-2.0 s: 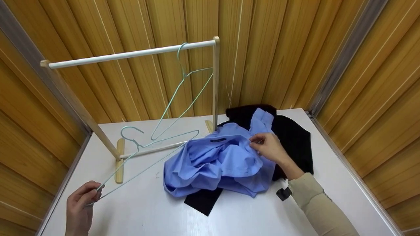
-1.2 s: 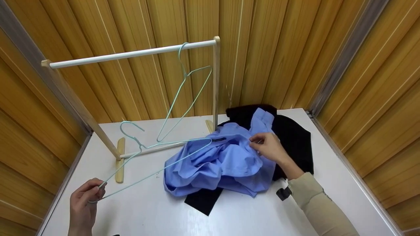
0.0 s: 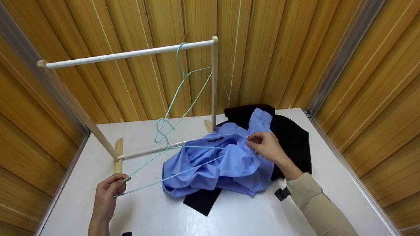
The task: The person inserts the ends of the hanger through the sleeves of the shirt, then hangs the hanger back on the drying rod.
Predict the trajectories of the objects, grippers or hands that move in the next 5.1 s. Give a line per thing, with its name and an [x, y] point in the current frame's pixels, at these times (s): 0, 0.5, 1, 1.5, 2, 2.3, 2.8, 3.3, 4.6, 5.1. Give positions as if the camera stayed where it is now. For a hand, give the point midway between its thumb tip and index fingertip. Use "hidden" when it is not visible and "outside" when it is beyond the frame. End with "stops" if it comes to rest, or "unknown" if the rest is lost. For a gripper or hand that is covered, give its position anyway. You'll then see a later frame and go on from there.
mint green wire hanger: [172, 163] [180, 166] [184, 167] [190, 166] [193, 165] [196, 163] [200, 160] [202, 158] [194, 156] [201, 155]
left hand: [129, 180] [141, 184] [147, 191] [153, 189] [157, 186] [159, 184] [163, 181] [165, 179] [157, 176] [162, 175]
right hand: [251, 144] [250, 144] [249, 144] [248, 144] [247, 145] [245, 145] [243, 146] [239, 146] [242, 139] [239, 140]

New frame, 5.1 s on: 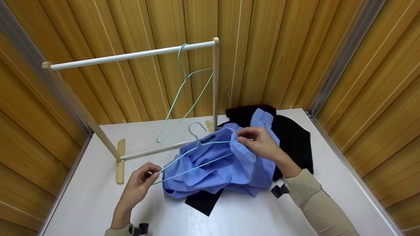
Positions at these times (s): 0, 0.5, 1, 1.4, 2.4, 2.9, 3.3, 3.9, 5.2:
mint green wire hanger: [202, 155] [210, 152] [215, 150] [219, 149] [221, 149] [223, 152] [224, 153] [224, 154] [226, 148]
left hand: [164, 175] [170, 171] [177, 167] [181, 166] [185, 165] [186, 165] [187, 166] [186, 167] [183, 168]
right hand: [240, 140] [237, 141] [235, 143] [233, 145] [233, 147] [235, 142] [232, 143] [231, 145] [237, 139]

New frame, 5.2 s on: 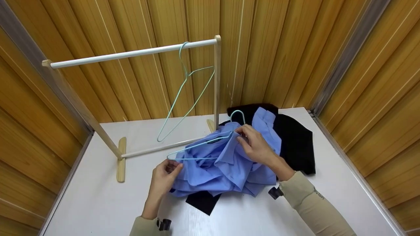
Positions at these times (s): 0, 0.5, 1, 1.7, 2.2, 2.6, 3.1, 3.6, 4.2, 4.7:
left hand: [184, 168] [191, 172] [187, 170] [179, 161] [178, 157] [177, 157] [177, 158] [175, 159] [172, 157] [173, 156]

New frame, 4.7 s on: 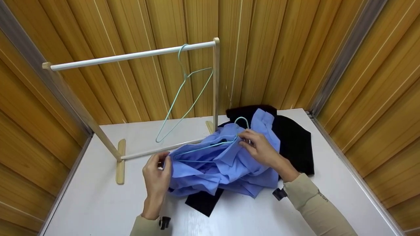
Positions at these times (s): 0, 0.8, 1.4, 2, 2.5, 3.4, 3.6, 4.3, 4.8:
mint green wire hanger: [230, 152] [227, 155] [224, 155] [221, 157] [218, 158] stops
left hand: [172, 158] [183, 157] [192, 159] [200, 161] [207, 163] [217, 166] [218, 166] [211, 163] [198, 158]
right hand: [241, 144] [238, 146] [234, 146] [231, 148] [228, 149] stops

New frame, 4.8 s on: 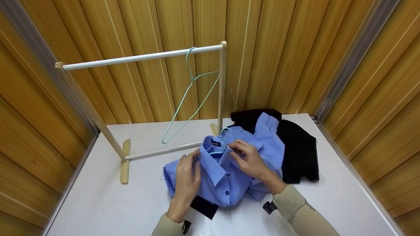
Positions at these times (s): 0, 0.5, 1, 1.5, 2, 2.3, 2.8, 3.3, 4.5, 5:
mint green wire hanger: [222, 162] [222, 162] [222, 164] [221, 164] [219, 162] [218, 162] [217, 163] [217, 163] [216, 164] [213, 162]
left hand: [202, 159] [199, 159] [200, 163] [200, 163] [197, 162] [195, 162] [193, 162] [195, 165] [192, 171] [189, 170]
right hand: [231, 153] [233, 153] [232, 154] [232, 155] [236, 153] [237, 153] [240, 154] [242, 155] [242, 155] [249, 155]

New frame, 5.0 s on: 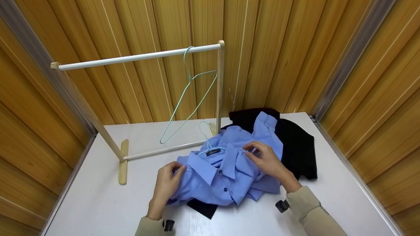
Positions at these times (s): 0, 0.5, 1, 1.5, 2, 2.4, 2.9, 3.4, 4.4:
mint green wire hanger: [212, 162] [206, 159] [200, 156] [193, 154] [189, 153] [187, 153] [179, 150] [170, 146] [152, 146]
blue collared shirt: [223, 167] [222, 166] [220, 164] [218, 164] [215, 163] [215, 163] [210, 161] [201, 158] [186, 159]
left hand: [188, 170] [182, 169] [174, 169] [167, 169] [161, 169] [160, 170] [153, 169] [144, 169] [124, 169]
right hand: [247, 154] [254, 153] [262, 149] [276, 147] [281, 147] [284, 148] [271, 151] [259, 153] [236, 164]

